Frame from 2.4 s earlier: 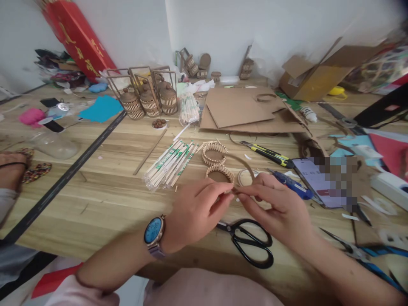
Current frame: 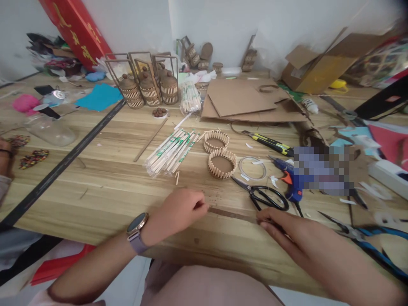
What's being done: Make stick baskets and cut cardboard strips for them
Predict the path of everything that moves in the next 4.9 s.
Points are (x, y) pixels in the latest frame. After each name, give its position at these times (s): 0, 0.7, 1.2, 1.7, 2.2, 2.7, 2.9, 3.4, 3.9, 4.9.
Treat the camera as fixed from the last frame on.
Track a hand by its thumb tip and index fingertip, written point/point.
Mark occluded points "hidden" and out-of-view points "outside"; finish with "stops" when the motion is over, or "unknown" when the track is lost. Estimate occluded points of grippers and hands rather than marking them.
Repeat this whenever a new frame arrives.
narrow brown cardboard strip: (235, 215) (241, 220) (248, 218) (250, 218) (251, 219) (251, 218) (251, 218) (248, 218) (229, 216) (199, 212)
thin roll of white double-sided tape: (252, 168) (252, 168) (252, 168) (251, 165) (250, 162) (270, 150) (274, 164) (257, 177) (239, 201) (241, 233)
left hand: (204, 205)/(197, 216) (210, 221)/(216, 217) (219, 229)/(222, 222) (220, 231)/(223, 223) (219, 230)/(222, 220) (218, 231)/(223, 221) (218, 231)/(223, 221) (214, 228)/(217, 226) (212, 217)/(214, 214) (217, 246)/(216, 226)
right hand: (262, 221)/(259, 225) (259, 213)/(261, 218) (260, 185)/(261, 187) (255, 173)/(256, 176) (265, 166)/(265, 171) (281, 153)/(279, 162) (288, 159)/(288, 166) (273, 185)/(266, 184) (244, 222)/(235, 220) (218, 211)/(222, 217)

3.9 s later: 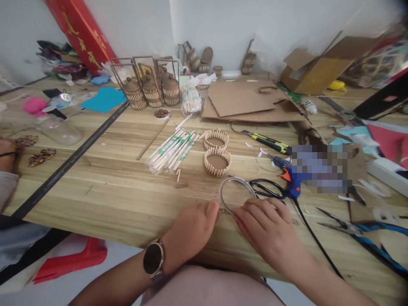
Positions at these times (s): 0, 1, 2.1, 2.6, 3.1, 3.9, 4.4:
narrow brown cardboard strip: (228, 212) (199, 208) (229, 217) (228, 216) (205, 209) (207, 209) (209, 209)
thin roll of white double-sided tape: (238, 196) (239, 228) (236, 227) (236, 227) (235, 227) (236, 226) (237, 230)
left hand: (212, 212)/(214, 210) (216, 240)/(216, 222) (206, 238)/(207, 224) (206, 238)/(206, 224) (207, 237)/(208, 221) (210, 238)/(210, 218) (205, 209)/(205, 208)
right hand: (242, 215)/(234, 214) (218, 206)/(221, 212) (213, 207)/(216, 213) (214, 206)/(216, 212) (214, 206)/(216, 212) (213, 206)/(216, 212) (218, 207)/(217, 213)

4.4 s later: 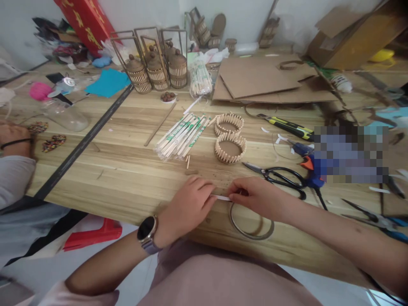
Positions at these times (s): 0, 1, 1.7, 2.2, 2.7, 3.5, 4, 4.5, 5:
narrow brown cardboard strip: (222, 196) (251, 203) (256, 204) (246, 203) (230, 201) (230, 199) (225, 200) stops
thin roll of white double-sided tape: (252, 218) (254, 222) hidden hidden (260, 226) (255, 221) (253, 219) stops
left hand: (217, 197)/(217, 195) (224, 206)/(222, 212) (228, 210)/(226, 216) (218, 201)/(216, 210) (208, 201)/(215, 208) (216, 210)/(221, 206) (215, 215)/(220, 209) (215, 217)/(217, 215) (217, 215)/(219, 211)
right hand: (231, 195)/(229, 201) (246, 211)/(242, 210) (253, 222)/(252, 235) (278, 244)/(280, 256) (241, 209)/(244, 210) (237, 202)/(240, 204) (233, 200)/(237, 202) stops

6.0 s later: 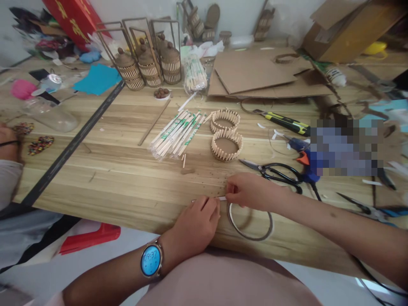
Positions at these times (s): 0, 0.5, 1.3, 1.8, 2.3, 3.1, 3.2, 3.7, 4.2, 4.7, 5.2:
narrow brown cardboard strip: (221, 199) (221, 199) (228, 199) (234, 197) (229, 182) (242, 194) (241, 195) (234, 197) (236, 205) (233, 199) (230, 201)
thin roll of white double-sided tape: (251, 218) (249, 218) (252, 220) (254, 211) (272, 222) (259, 213) (259, 213) (300, 223) (288, 222) (282, 211) (260, 218)
left hand: (214, 214)/(218, 201) (213, 213)/(214, 209) (225, 201)/(220, 207) (222, 201)/(218, 207) (220, 191)/(216, 200) (238, 214)/(230, 216) (238, 214)/(231, 217) (223, 211)/(238, 215) (210, 202)/(227, 198) (215, 206)/(220, 203) (219, 213)/(220, 210)
right hand: (231, 196)/(232, 201) (229, 197)/(231, 199) (236, 200)/(229, 208) (240, 204)/(234, 195) (263, 236)/(249, 224) (245, 212)/(243, 216) (245, 212)/(245, 217) (283, 219)/(285, 226) (267, 216)/(274, 222) (255, 201)/(259, 206) (235, 201)/(241, 202)

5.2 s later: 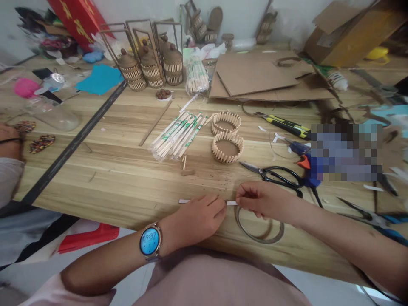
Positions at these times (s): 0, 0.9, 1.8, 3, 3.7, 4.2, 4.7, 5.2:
narrow brown cardboard strip: (229, 203) (230, 203) (231, 204) (235, 203) (238, 206) (237, 202) (234, 192) (226, 197)
thin roll of white double-sided tape: (260, 222) (259, 228) (271, 224) (272, 224) (269, 226) (258, 225) (271, 232) (271, 228)
left hand: (219, 216)/(219, 213) (220, 216)/(223, 210) (222, 217)/(222, 214) (227, 215)/(234, 205) (233, 205)/(230, 207) (237, 204)/(230, 210) (227, 193)/(226, 199) (220, 198)/(216, 204)
right hand: (235, 204)/(241, 205) (235, 203)/(241, 207) (244, 203)/(252, 211) (245, 201)/(251, 207) (247, 205)/(250, 212) (247, 204)/(249, 210) (254, 227)/(255, 236) (247, 212)/(251, 215)

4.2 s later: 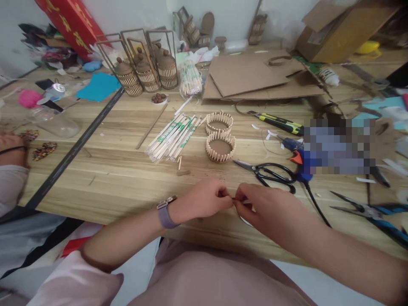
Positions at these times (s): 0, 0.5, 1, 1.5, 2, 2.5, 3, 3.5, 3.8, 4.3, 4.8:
narrow brown cardboard strip: (231, 199) (227, 189) (220, 195) (184, 196) (187, 197) (226, 198) (216, 198) stops
thin roll of white double-sided tape: (252, 221) (261, 226) (263, 222) (256, 220) (276, 229) (275, 216) (275, 211) stops
left hand: (231, 201)/(224, 207) (221, 191)/(220, 196) (214, 195)/(211, 202) (229, 204)/(226, 211) (228, 204)/(234, 205) (225, 210)/(226, 208) (225, 213)/(228, 209) (224, 214)/(230, 204) (223, 213)/(229, 205) (223, 213)/(227, 207) (222, 212)/(227, 208)
right hand: (240, 200)/(243, 206) (245, 221)/(247, 230) (240, 208)/(245, 211) (232, 204)/(237, 210) (248, 208)/(257, 216) (246, 199)/(253, 206) (245, 198)/(249, 205) (245, 196)/(249, 205) stops

